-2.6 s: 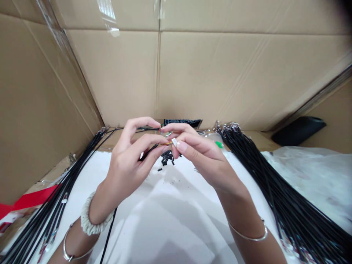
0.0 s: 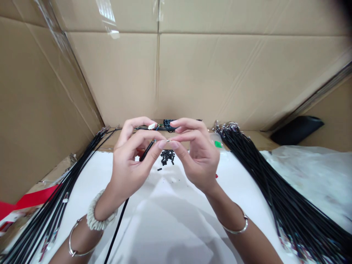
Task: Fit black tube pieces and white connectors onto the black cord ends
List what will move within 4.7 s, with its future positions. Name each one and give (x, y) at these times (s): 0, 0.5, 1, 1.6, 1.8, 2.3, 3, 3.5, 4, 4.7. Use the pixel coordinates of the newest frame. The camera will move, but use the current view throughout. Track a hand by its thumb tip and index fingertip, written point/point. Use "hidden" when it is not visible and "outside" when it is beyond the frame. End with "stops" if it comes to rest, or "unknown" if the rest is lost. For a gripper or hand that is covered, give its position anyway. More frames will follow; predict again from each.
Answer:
black cord with colored wire ends: (123, 210) (121, 216) (117, 225) (109, 232) (111, 232) (111, 231) (115, 218) (120, 212) stops
small white connector: (152, 126) (163, 134) (175, 138) (171, 142) (171, 142) (169, 142) (166, 139) (167, 135) (169, 137) (169, 138)
left hand: (164, 142)/(164, 141) (164, 144)/(168, 145) (169, 150)/(172, 150) (163, 148)/(164, 150) (162, 147)/(163, 149) (162, 146)/(163, 148) (157, 140)/(159, 143) (157, 139)/(162, 139) (153, 138)/(166, 139) (152, 139)/(165, 141)
right hand: (170, 142)/(169, 145) (179, 132)/(178, 141) (175, 137)/(180, 150) (170, 139)/(177, 155) (170, 140)/(178, 155) (168, 140)/(174, 156) (172, 134)/(170, 144) (166, 139)/(166, 143) (167, 140)/(167, 145) (168, 141)/(167, 147)

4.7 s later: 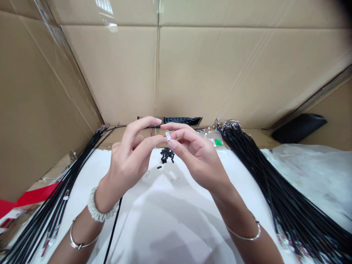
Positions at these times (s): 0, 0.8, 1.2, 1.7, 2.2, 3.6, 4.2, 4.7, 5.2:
black cord with colored wire ends: (118, 213) (113, 199) (115, 199) (117, 199) (113, 202) (113, 204) (116, 201) (120, 191) (120, 189)
left hand: (152, 137)/(164, 140) (154, 139)/(158, 141) (155, 145)/(166, 144) (159, 143)/(169, 140) (157, 141)/(167, 141) (159, 140)/(164, 138) (159, 140)/(166, 138) (163, 141)/(163, 139) (162, 140)/(163, 148)
right hand: (167, 140)/(167, 146) (163, 141)/(165, 147) (166, 136)/(174, 154) (168, 135)/(174, 154) (167, 136)/(170, 152) (166, 136)/(170, 150) (167, 134)/(170, 149) (170, 138)/(171, 151) (166, 139)/(166, 151)

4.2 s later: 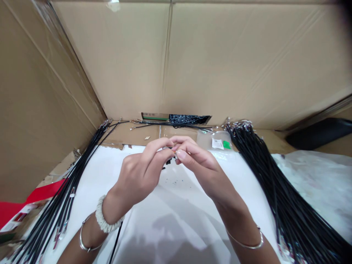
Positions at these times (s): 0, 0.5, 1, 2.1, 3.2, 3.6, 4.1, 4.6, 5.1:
black cord with colored wire ends: (120, 230) (124, 221) (124, 217) (129, 220) (131, 244) (137, 239) (136, 238) (132, 247) (134, 258)
small white connector: (176, 154) (179, 159) (174, 159) (177, 155) (194, 170) (196, 169) hidden hidden hidden
left hand: (167, 154)/(174, 153) (171, 157)/(171, 154) (170, 156)/(170, 164) (172, 156)/(169, 155) (183, 165)/(179, 173) (186, 162)/(183, 169) (174, 155)/(177, 154) (175, 161)/(183, 154) (180, 160)/(182, 160)
right hand: (176, 149)/(179, 166) (179, 156)/(180, 172) (175, 156)/(174, 169) (178, 151)/(175, 165) (184, 152)/(181, 160) (189, 153)/(190, 160) (190, 153)/(190, 157) (191, 154)/(191, 160) (192, 157)/(189, 163)

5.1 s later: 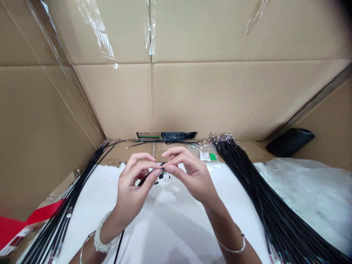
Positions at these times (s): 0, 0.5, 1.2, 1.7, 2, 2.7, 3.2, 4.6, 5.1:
black cord with colored wire ends: (121, 238) (117, 232) (112, 238) (111, 241) (110, 241) (112, 239) (110, 244) (153, 173) (103, 248)
small white connector: hidden (166, 168) (165, 166) (165, 167) (163, 166) (163, 166) (163, 167) (158, 173) (157, 171)
left hand: (158, 169)/(160, 169) (156, 169)/(159, 172) (153, 169)/(158, 169) (153, 169)/(158, 169) (153, 167)/(157, 168) (154, 167)/(157, 167) (154, 168)/(157, 168) (146, 173)/(151, 174) (146, 170)/(151, 173)
right hand: (165, 166)/(164, 170) (162, 164)/(160, 168) (163, 164)/(165, 173) (163, 164)/(166, 174) (161, 164)/(164, 172) (162, 164)/(163, 171) (161, 165)/(163, 173) (156, 172)/(157, 180) (155, 171)/(153, 177)

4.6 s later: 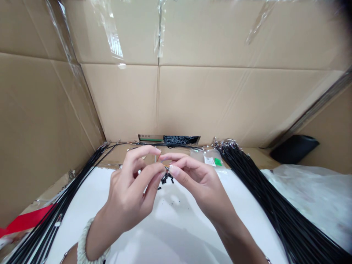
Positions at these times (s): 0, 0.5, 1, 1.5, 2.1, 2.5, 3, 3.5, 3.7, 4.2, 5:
black cord with colored wire ends: (164, 169) (104, 259) (104, 259) (107, 259) (167, 163) (167, 162) stops
right hand: (168, 166)/(168, 176) (167, 165)/(164, 174) (166, 160)/(164, 170) (171, 159)/(168, 170) (170, 160)/(167, 167) (170, 159)/(166, 164) (170, 159)/(165, 165) (170, 159)/(166, 165) (169, 160)/(166, 167) (166, 161)/(166, 170) (167, 160)/(163, 168)

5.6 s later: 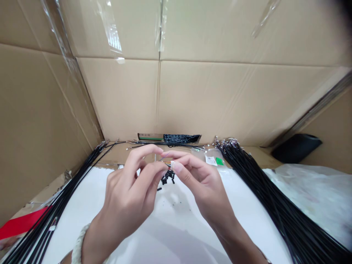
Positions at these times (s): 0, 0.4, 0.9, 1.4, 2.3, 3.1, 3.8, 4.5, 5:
black cord with colored wire ends: (167, 164) (168, 164) (167, 164) (168, 162) (168, 163) (168, 165) (148, 173) (168, 165) (168, 163)
left hand: (157, 165)/(163, 168) (156, 166)/(163, 167) (159, 166)/(166, 168) (159, 165)/(167, 165) (159, 165)/(167, 168) (159, 166)/(167, 170) (158, 163)/(164, 156) (154, 167)/(167, 170) (152, 165)/(163, 165)
right hand: (170, 162)/(166, 172) (172, 162)/(169, 173) (172, 162)/(168, 172) (174, 160)/(171, 172) (174, 162)/(171, 173) (174, 161)/(173, 174) (172, 163)/(171, 174) (175, 158)/(171, 169) (172, 160)/(169, 168)

